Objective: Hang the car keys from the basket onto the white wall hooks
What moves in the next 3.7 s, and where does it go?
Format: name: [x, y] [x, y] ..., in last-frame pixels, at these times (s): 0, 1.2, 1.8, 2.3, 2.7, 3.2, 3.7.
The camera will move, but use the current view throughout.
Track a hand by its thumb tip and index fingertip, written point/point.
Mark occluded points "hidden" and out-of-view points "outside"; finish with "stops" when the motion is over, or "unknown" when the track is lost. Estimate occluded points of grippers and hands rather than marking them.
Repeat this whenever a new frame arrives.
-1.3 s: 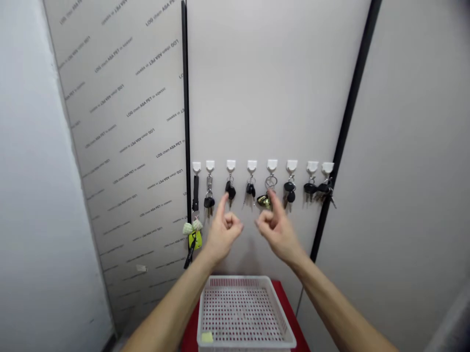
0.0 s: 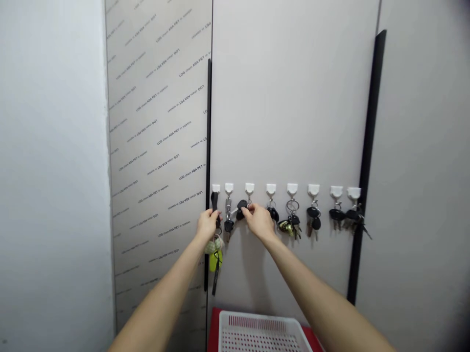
black strap keychain with green charms: [215, 244] [232, 338] [236, 349] outside stops
car key with metal clip: [228, 221] [228, 221] [231, 218] [219, 188] [245, 219] [278, 330] hidden
black car keys on ring: [242, 209] [252, 194] [250, 204] [253, 205] [250, 203] [289, 305] outside
small black car keys: [272, 213] [272, 213] [272, 213] [272, 213] [272, 213] [278, 208] [284, 301]
left hand: [219, 211]/[222, 215] [235, 312]/[235, 317] [233, 219]/[232, 218] [220, 180]/[222, 176] [249, 206]/[250, 205] [282, 307]/[287, 304] outside/[287, 351]
right hand: [244, 207]/[246, 209] [254, 190]/[254, 196] [251, 198]/[255, 205] [251, 194]/[255, 201] [246, 195]/[247, 202] [274, 206]/[276, 201] [291, 310]/[285, 311]

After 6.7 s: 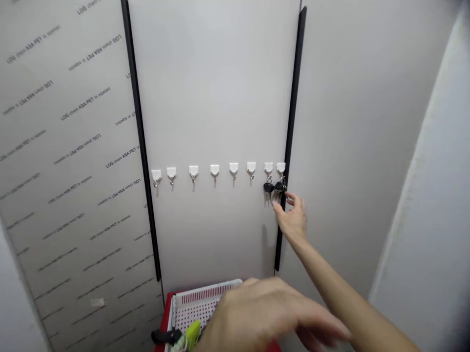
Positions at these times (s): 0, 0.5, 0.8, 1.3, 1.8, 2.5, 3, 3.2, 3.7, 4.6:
black strap keychain with green charms: [182, 338] [182, 338] [182, 338] [182, 338] [182, 338] [182, 338] [182, 338] [182, 338] [182, 338] [173, 327]
pair of black car keys: [268, 188] [268, 188] [268, 188] [268, 188] [270, 169] [234, 300] hidden hidden hidden hidden
bunch of black and silver keys: [279, 191] [283, 189] [282, 190] [292, 173] [291, 169] [242, 300] hidden hidden hidden hidden
right hand: [272, 205]/[281, 195] [275, 195]/[278, 184] [277, 190]/[273, 184] [296, 180]/[289, 170] [295, 164]/[285, 165] [244, 291]/[235, 296] [227, 213]/[224, 239] [218, 210]/[216, 238] [178, 254]/[187, 280] [168, 304]/[165, 300]

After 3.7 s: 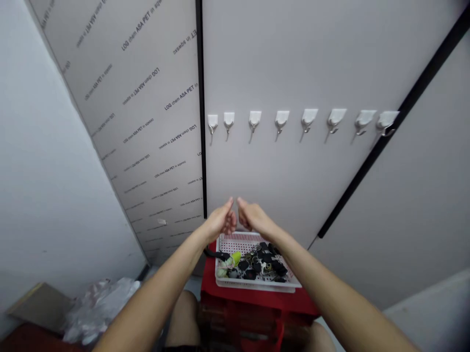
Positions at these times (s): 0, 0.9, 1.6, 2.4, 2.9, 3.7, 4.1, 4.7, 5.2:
black strap keychain with green charms: [228, 261] [228, 251] [216, 182] [212, 183] stops
keys with gold charm: hidden hidden hidden hidden hidden [250, 250] [247, 244] [239, 184] [230, 156]
right hand: [238, 198]/[246, 221] [225, 235]/[221, 232] [217, 154]/[217, 152] [215, 164]/[215, 158] [261, 250]/[255, 249] [260, 244]/[261, 248] [257, 236]/[255, 235] [245, 165]/[241, 164] [234, 132]/[227, 131]

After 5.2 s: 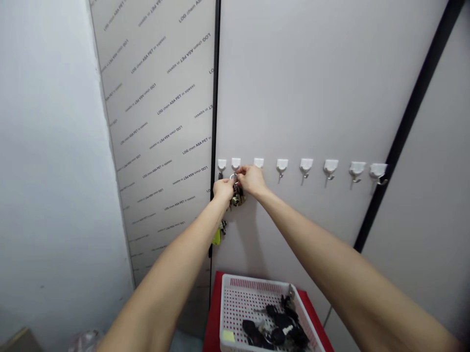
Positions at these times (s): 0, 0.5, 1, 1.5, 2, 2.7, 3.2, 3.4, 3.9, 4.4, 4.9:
round-headed black car keys: hidden hidden hidden hidden hidden hidden [276, 345] [276, 345] [276, 345] [276, 345] [269, 337]
pair of black car keys: hidden hidden [256, 336] [257, 334] [254, 328] [254, 322] [249, 224] [255, 189] stops
left hand: [237, 177]/[237, 184] [245, 285]/[249, 277] [246, 336]/[255, 331] [246, 333]/[252, 337] [247, 323]/[251, 322] [249, 314]/[252, 316] [250, 215]/[248, 213] [253, 180]/[253, 179] [247, 200]/[250, 195] [268, 339]/[272, 326] [256, 335]/[266, 330]
right hand: [240, 176]/[235, 175] [261, 290]/[254, 290] [269, 335]/[261, 330] [268, 323]/[262, 321] [286, 329]/[270, 301] [273, 316]/[264, 312] [254, 215]/[253, 217] [260, 179]/[257, 181] [270, 205]/[265, 201] [286, 331]/[275, 318] [277, 340]/[269, 332]

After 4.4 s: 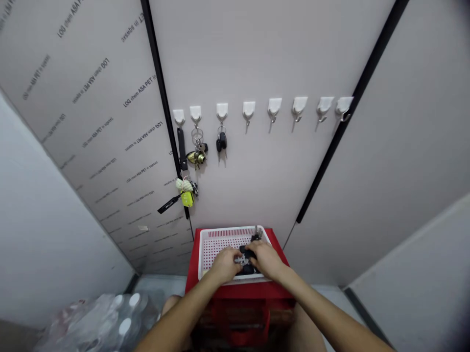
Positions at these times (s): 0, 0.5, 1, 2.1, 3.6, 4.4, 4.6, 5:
black car keys on ring: hidden hidden hidden [249, 254] [247, 231] [268, 135] [270, 140] [270, 140]
round-headed black car keys: [247, 268] [239, 266] [233, 255] [248, 142] stops
left hand: [240, 267]/[243, 257] [230, 266]/[238, 261] [231, 245]/[233, 240] [238, 147]/[245, 137] [237, 225]/[242, 223] [265, 143]/[268, 126] [263, 158]/[266, 141] [251, 258]/[256, 250]
right hand: [254, 258]/[246, 251] [246, 266]/[240, 262] [236, 246]/[232, 248] [256, 133]/[252, 131] [249, 221]/[249, 226] [278, 117]/[277, 120] [283, 128]/[278, 126] [269, 253]/[262, 250]

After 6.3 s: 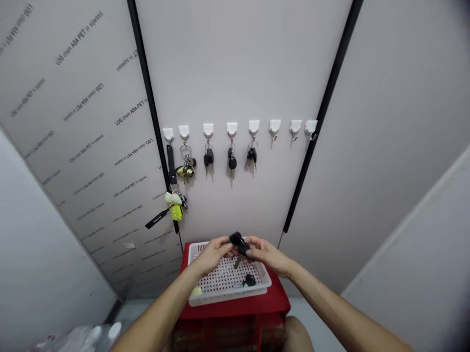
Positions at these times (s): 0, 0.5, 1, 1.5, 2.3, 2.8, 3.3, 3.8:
car key with metal clip: [239, 244] [254, 215] [270, 151] [271, 165] stops
bunch of black and silver keys: [242, 252] [242, 252] [242, 252] [242, 252] [238, 258] [241, 245] [250, 239] [300, 170]
left hand: [235, 246]/[240, 243] [256, 220]/[255, 210] [275, 154]/[276, 152] [253, 211]/[252, 204] [233, 255]/[236, 257] [239, 241]/[243, 238] [241, 235]/[248, 235] [285, 193]/[291, 176]
right hand: [246, 251]/[243, 249] [262, 202]/[265, 207] [282, 131]/[281, 136] [268, 196]/[262, 193] [242, 253]/[241, 253] [245, 237]/[244, 239] [252, 235]/[252, 238] [301, 163]/[301, 166]

